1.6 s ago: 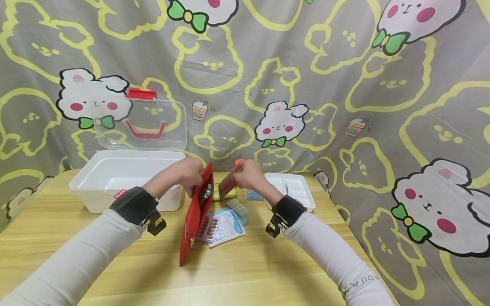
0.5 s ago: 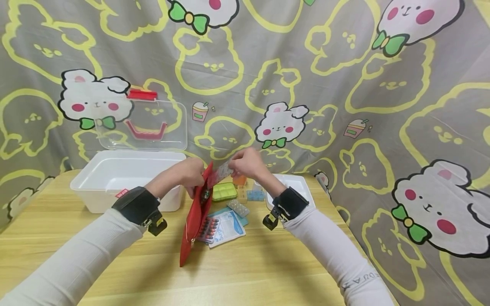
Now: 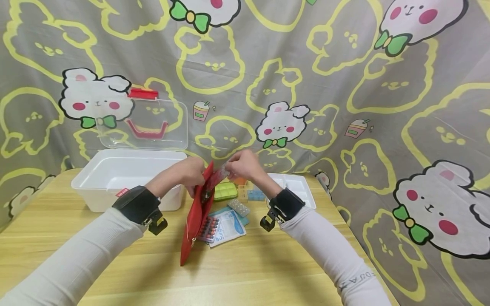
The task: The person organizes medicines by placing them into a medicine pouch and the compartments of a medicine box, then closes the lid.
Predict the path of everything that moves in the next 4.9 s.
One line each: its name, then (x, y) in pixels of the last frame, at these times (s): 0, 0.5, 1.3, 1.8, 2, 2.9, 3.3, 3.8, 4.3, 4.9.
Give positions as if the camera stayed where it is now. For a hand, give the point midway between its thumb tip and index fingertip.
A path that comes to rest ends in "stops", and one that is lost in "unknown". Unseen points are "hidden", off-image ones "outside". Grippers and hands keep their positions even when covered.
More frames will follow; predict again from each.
large silver blister pack: (217, 178) (211, 184) (209, 190) (208, 194) (208, 194) (209, 195) hidden hidden hidden hidden
right hand: (225, 168) (216, 174) (213, 179) (212, 181) (213, 178) (213, 177) (216, 173) (221, 187) (213, 215) (211, 224)

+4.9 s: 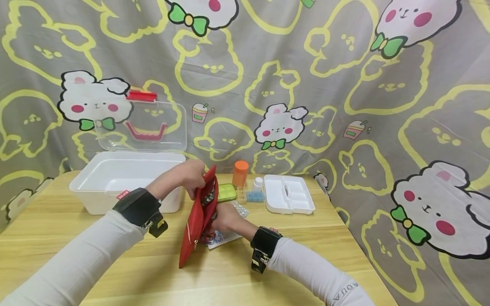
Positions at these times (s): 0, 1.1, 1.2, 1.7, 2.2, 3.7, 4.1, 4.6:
red capsule blister pack: (210, 233) (211, 230) (211, 230) (214, 223) (220, 217) (229, 188) (228, 178) (218, 180)
right hand: (210, 226) (213, 218) (214, 218) (216, 211) (222, 206) (235, 176) (235, 167) (226, 169)

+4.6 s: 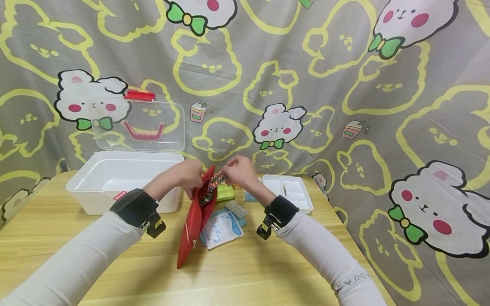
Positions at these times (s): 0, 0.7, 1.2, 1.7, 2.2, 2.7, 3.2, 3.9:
red capsule blister pack: (217, 180) (212, 186) (210, 190) (208, 192) (207, 195) (207, 196) (207, 197) (206, 203)
right hand: (224, 169) (220, 174) (218, 177) (215, 179) stops

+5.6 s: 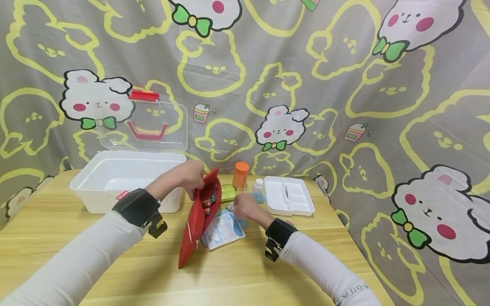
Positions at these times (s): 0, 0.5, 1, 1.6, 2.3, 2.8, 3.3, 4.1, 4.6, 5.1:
small silver blister pack: (232, 207) (233, 208) (233, 207) (236, 201) (235, 190) (228, 182) (217, 187) (212, 192) stops
right hand: (236, 212) (239, 214) (238, 212) (243, 205) (237, 189) (235, 179) (221, 181) (218, 184) stops

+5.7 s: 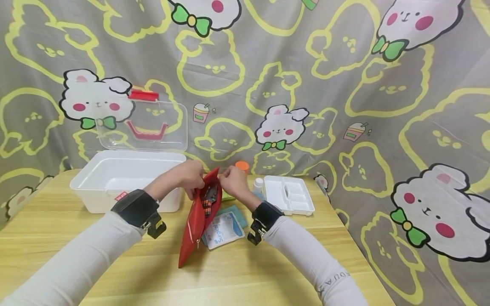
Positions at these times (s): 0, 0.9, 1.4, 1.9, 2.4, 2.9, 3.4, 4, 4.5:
white and blue sachet: (224, 230) (223, 233) (224, 233) (229, 234) (236, 201) (228, 190) (212, 203) (208, 208) (207, 209)
right hand: (224, 180) (217, 225) (222, 224) (231, 222) (237, 190) (234, 178) (216, 197) (208, 207) (208, 212)

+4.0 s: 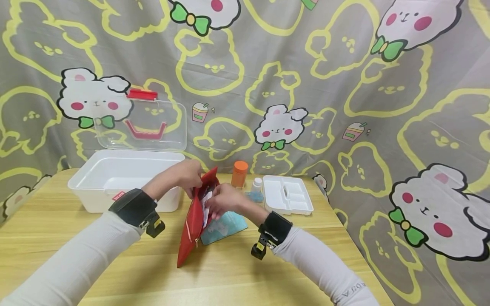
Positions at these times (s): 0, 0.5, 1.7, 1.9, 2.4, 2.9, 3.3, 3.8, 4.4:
teal flat packet: (224, 227) (224, 227) (222, 228) (220, 228) (222, 228) (226, 233) (233, 234) (240, 214) (236, 192)
right hand: (207, 206) (207, 211) (220, 219) (218, 222) (221, 224) (233, 223) (238, 225) (241, 205) (236, 183)

